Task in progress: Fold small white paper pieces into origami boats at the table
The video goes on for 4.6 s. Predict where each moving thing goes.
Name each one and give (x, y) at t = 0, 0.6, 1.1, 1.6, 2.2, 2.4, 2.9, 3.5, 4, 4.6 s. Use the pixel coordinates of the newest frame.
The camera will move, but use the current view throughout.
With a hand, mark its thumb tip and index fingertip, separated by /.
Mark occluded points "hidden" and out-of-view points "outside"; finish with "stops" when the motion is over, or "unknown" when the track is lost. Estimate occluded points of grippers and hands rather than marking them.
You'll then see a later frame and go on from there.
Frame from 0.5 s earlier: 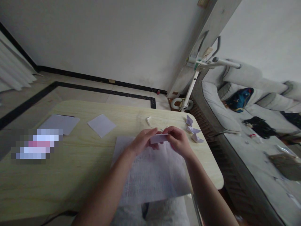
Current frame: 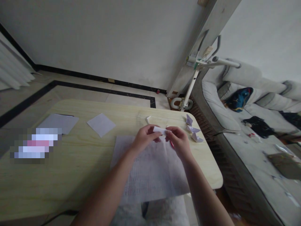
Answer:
small white folded paper: (159, 131) (161, 136) (161, 136) (161, 136) (160, 135) (160, 134) (160, 134) (164, 130) (166, 136) (167, 138)
left hand: (162, 132)/(160, 129) (161, 132)/(161, 131) (160, 131)/(161, 132) (160, 132)/(161, 133) (160, 131)/(160, 136) (159, 130)/(160, 133) (160, 131)/(160, 135) (159, 132)/(160, 128) (166, 137)/(166, 141) (168, 141)/(167, 148)
right hand: (165, 132)/(166, 131) (163, 132)/(163, 133) (163, 132)/(164, 133) (164, 132)/(164, 135) (162, 131)/(163, 135) (160, 133)/(162, 139) (161, 135)/(163, 143) (164, 136)/(166, 144) (175, 134)/(176, 144) (173, 133)/(173, 137)

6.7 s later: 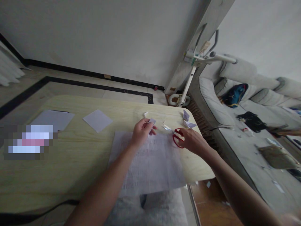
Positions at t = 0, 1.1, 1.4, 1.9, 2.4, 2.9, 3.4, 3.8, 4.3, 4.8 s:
small white folded paper: (151, 123) (157, 128) (157, 128) (157, 130) (157, 131) (157, 131) (157, 131) (152, 128) (145, 123) (145, 124)
red-handled scissors: (174, 134) (170, 141) (170, 139) (170, 140) (169, 141) (168, 141) (169, 138) (174, 136) (176, 129) (178, 129)
left hand: (155, 122)/(154, 124) (160, 128)/(160, 133) (160, 128)/(160, 133) (160, 131)/(161, 136) (161, 130)/(160, 137) (161, 131)/(159, 137) (161, 129)/(160, 135) (156, 123)/(156, 127) (148, 120)/(148, 122) (146, 117)/(151, 119)
right hand: (180, 139)/(178, 135) (163, 145)/(166, 145) (163, 144)/(166, 144) (162, 142)/(166, 145) (163, 142)/(167, 147) (162, 142)/(168, 148) (162, 140)/(167, 147) (173, 138)/(177, 143) (176, 131)/(178, 135) (179, 130)/(182, 133)

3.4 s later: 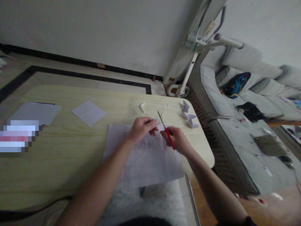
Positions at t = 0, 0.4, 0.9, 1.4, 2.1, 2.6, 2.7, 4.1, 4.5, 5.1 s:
small white folded paper: (155, 123) (149, 120) (141, 115) (142, 116) (150, 117) (151, 116) (151, 117) (151, 117) (149, 113) (151, 113)
red-handled scissors: (167, 131) (173, 128) (175, 121) (177, 121) (187, 125) stops
left hand: (159, 121)/(157, 128) (154, 115)/(154, 119) (145, 112)/(145, 114) (142, 108)/(148, 111) (157, 118)/(154, 115) (149, 114)/(148, 115) (149, 114)/(148, 115) (147, 114)/(146, 114) (140, 109)/(138, 109) (144, 109)/(141, 111)
right hand: (160, 133)/(165, 140) (171, 130)/(176, 135) (175, 123)/(177, 127) (178, 122)/(181, 125) (159, 115)/(159, 122) (155, 115)/(157, 118) (156, 114)/(157, 117) (153, 115)/(156, 119) (158, 112)/(161, 116) (159, 112)/(161, 115)

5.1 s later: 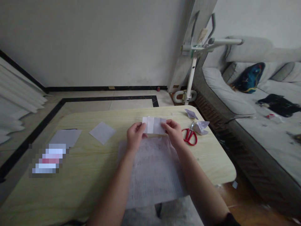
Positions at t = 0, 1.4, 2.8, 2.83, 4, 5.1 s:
small white folded paper: (154, 126) (153, 132) (154, 130) (154, 130) (155, 128) (154, 131)
left hand: (147, 124)/(145, 125) (154, 131)/(155, 129) (152, 126)/(153, 127) (152, 126)/(153, 127) (147, 124)/(149, 129) (152, 126)/(152, 126)
right hand: (162, 123)/(164, 126) (157, 127)/(156, 125) (157, 126)/(159, 131) (157, 126)/(159, 131) (158, 126)/(160, 130) (160, 131)/(156, 130)

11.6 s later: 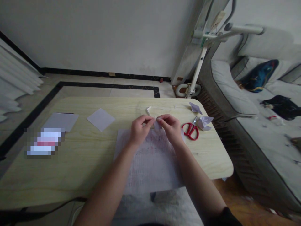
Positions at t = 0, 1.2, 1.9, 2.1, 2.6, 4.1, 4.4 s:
right hand: (158, 119)/(159, 120) (161, 116)/(162, 121) (163, 115)/(163, 119) (162, 117)/(162, 119) (161, 119)/(161, 122) (161, 117)/(162, 124) (163, 117)/(164, 124)

